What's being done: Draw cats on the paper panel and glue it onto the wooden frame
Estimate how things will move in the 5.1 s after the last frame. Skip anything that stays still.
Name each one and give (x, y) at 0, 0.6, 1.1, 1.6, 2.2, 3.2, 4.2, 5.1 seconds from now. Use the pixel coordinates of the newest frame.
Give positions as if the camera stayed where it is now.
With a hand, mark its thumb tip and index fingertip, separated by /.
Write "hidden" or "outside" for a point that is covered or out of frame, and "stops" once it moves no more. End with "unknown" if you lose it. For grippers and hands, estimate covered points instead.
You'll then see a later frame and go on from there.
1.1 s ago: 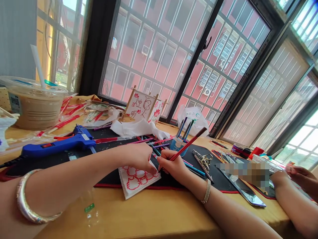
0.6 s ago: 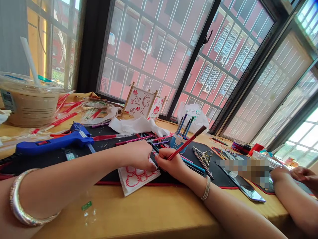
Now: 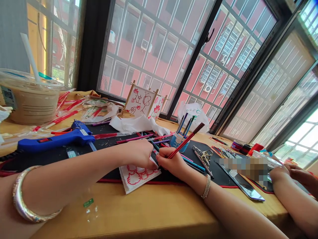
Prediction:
paper panel with red cat drawings: (139, 175) (138, 175) (137, 174) (137, 175) (147, 167) (156, 175) (152, 184) (152, 184)
red marker: (183, 144) (186, 144) (185, 146) (183, 144) (196, 139) (169, 143) hidden hidden
left hand: (157, 168)/(147, 160) (155, 170)/(148, 160) (154, 169)/(148, 159) (155, 170)/(148, 161) (155, 155)/(162, 152) (149, 159)/(147, 159) (132, 98)/(128, 103) (158, 144)/(147, 151)
right hand: (157, 157)/(167, 162) (156, 156)/(166, 163) (153, 160)/(164, 166) (154, 159)/(165, 164) (174, 134)/(176, 142) (169, 137)/(167, 134) (155, 136)/(151, 134) (163, 110)/(159, 118)

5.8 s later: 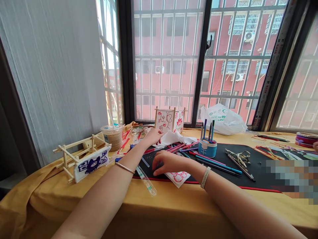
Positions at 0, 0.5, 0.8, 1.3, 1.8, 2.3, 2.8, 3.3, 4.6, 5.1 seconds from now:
clear plastic wrapper with green label: (146, 181) (146, 181) (146, 181) (146, 181) (146, 181) (146, 171) (151, 162) stops
left hand: (163, 135)/(163, 135) (168, 136)/(166, 140) (178, 141)/(177, 147) (171, 139)/(168, 142) (169, 138)/(167, 142) (174, 135)/(176, 143) (170, 128)/(169, 133) (169, 125)/(169, 130) (174, 133)/(171, 139) (167, 125)/(163, 132)
right hand: (155, 175)/(154, 172) (162, 145)/(163, 148) (177, 130)/(178, 131) (164, 149)/(165, 150) (157, 169)/(159, 169) (174, 133)/(175, 134) (167, 138)/(168, 144) (159, 146)/(160, 151) (163, 139)/(164, 149) (166, 147)/(168, 151)

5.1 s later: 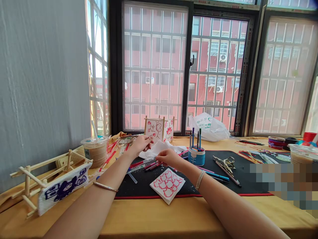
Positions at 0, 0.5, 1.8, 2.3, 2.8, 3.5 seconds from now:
left hand: (157, 135)/(153, 143) (164, 153)/(156, 157) (163, 144)/(158, 148) (169, 152)/(168, 153) (151, 136)/(148, 144) (165, 147)/(164, 147)
right hand: (156, 159)/(158, 164) (157, 155)/(159, 161) (160, 150)/(161, 154) (161, 145)/(160, 147) (168, 139)/(170, 144) (167, 140)/(165, 145)

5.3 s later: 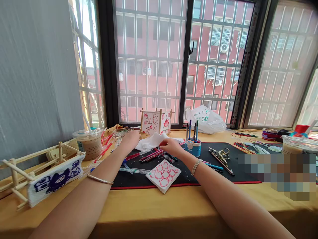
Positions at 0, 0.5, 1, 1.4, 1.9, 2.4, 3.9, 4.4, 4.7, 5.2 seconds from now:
paper panel with red cat drawings: (163, 175) (163, 175) (163, 175) (163, 175) (166, 176) (176, 176) (173, 156) (173, 151) stops
black marker: hidden hidden (156, 143) (164, 138) (174, 139) (196, 125) (190, 146) (190, 145) (191, 144) (187, 146)
left hand: (142, 136)/(141, 138) (152, 160)/(150, 158) (153, 149)/(147, 152) (166, 144)/(160, 150) (156, 177)/(155, 174) (170, 165)/(173, 163) (170, 147)/(162, 147) (169, 145)/(163, 147) stops
right hand: (161, 147)/(159, 147) (162, 150)/(159, 152) (175, 135)/(171, 133) (166, 137)/(164, 134) (166, 130)/(165, 136) (188, 112)/(180, 117) (174, 144)/(173, 144) (176, 142)/(175, 141) (175, 142)/(175, 141) (174, 143)/(174, 143)

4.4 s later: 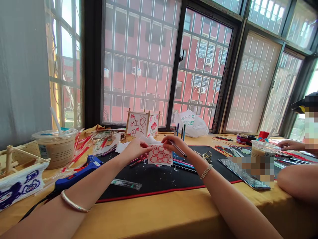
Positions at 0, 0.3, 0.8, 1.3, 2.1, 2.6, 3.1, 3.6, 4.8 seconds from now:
left hand: (157, 149)/(150, 151) (156, 149)/(150, 150) (156, 148)/(150, 148) (155, 147)/(150, 148) (156, 143)/(152, 147) (155, 141)/(152, 142) (157, 145)/(153, 149) (155, 138)/(154, 144) (154, 136)/(152, 142)
right hand: (164, 146)/(163, 145) (163, 146)/(162, 145) (162, 147)/(162, 147) (162, 148)/(164, 151) (162, 145)/(164, 147) (163, 143)/(165, 145) (163, 148)/(165, 150) (163, 143)/(165, 145) (165, 140)/(165, 140)

